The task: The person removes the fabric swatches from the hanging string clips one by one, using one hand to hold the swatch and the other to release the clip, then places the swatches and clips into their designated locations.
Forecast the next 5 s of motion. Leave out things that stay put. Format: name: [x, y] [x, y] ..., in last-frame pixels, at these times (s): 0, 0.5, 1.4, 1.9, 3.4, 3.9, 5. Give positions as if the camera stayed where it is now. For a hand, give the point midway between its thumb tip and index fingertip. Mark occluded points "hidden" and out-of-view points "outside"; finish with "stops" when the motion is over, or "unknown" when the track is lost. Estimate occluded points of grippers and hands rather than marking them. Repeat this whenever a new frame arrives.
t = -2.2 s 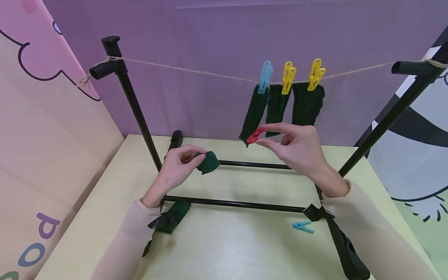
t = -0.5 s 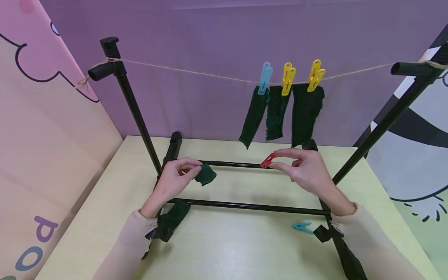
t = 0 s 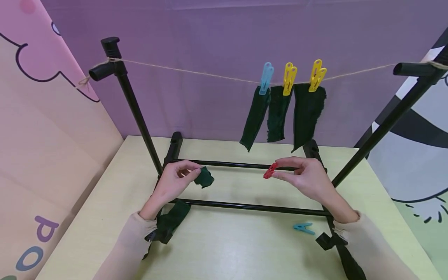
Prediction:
red clothespin: [270, 171] [272, 179] [277, 192] [282, 198] [291, 225] [291, 228] [296, 245]
short dark green fabric swatch: [204, 177] [205, 181] [200, 188] [198, 194] [192, 220] [190, 224] [190, 224]
left hand: [210, 170] [211, 174] [208, 181] [205, 187] [201, 209] stops
right hand: [281, 168] [283, 176] [289, 187] [290, 194] [301, 220] [307, 228] [309, 217]

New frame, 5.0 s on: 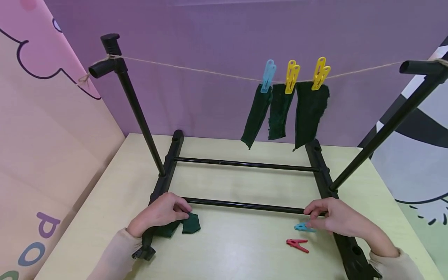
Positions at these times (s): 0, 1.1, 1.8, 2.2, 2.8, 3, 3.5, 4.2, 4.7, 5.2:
left hand: [200, 211] [204, 191] [212, 184] [218, 181] [224, 178] [226, 177] [233, 172] [241, 160] [243, 150] [245, 141]
right hand: [310, 217] [304, 195] [296, 181] [293, 176] [288, 164] [288, 161] [284, 155] [282, 139] [288, 118] [287, 96]

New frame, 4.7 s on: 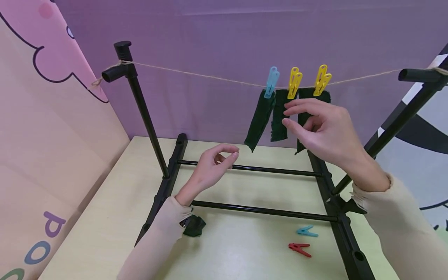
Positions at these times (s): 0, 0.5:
left hand: [246, 153] [248, 144]
right hand: [291, 122] [290, 101]

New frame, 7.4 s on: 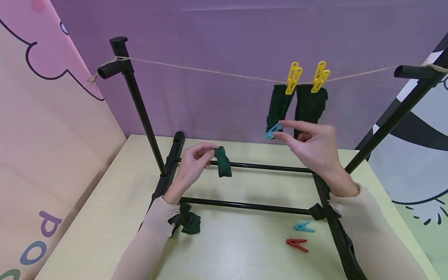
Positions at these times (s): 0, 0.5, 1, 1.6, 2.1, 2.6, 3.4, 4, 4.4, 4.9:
light blue clothespin: [274, 131] [272, 136] [271, 143] [273, 155] [275, 165] [278, 176] [280, 189] [283, 199] [285, 206] [286, 214]
narrow dark green fabric strip: [223, 162] [224, 167] [227, 170] [232, 178] [233, 181] [232, 187] [229, 195] [230, 207] [228, 217] [225, 224]
left hand: [225, 150] [229, 155] [231, 158] [236, 168] [236, 172] [237, 178] [232, 184] [231, 195] [232, 204] [231, 211]
right hand: [284, 131] [282, 137] [283, 142] [284, 151] [285, 162] [288, 172] [290, 184] [293, 193] [294, 201] [295, 208]

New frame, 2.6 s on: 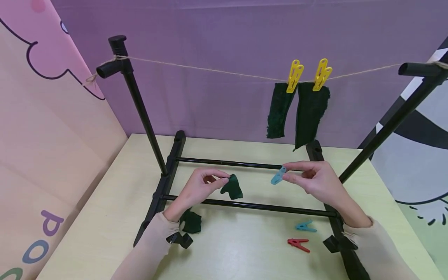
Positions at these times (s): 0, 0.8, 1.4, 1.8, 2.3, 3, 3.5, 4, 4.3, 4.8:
light blue clothespin: [279, 176] [281, 189] [285, 199] [286, 206] [288, 214] [289, 224] [288, 228] stops
narrow dark green fabric strip: [232, 187] [230, 195] [230, 206] [229, 217] [226, 224] [225, 226] stops
left hand: [237, 178] [233, 184] [232, 194] [232, 203] [231, 210] [230, 212] [230, 208] [232, 205] [235, 201] [238, 196]
right hand: [290, 171] [292, 184] [295, 193] [296, 201] [296, 208] [302, 218] [302, 212] [302, 203] [302, 199] [302, 193]

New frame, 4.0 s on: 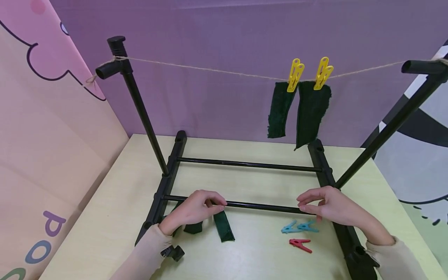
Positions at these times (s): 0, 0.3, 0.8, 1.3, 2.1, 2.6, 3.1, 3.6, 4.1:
left hand: [233, 205] [236, 201] [240, 196] [244, 193] [250, 188] [251, 186] [252, 183] [252, 181] [259, 173]
right hand: [304, 203] [304, 199] [304, 193] [303, 187] [302, 180] [301, 176] [300, 170] [303, 159] [302, 147]

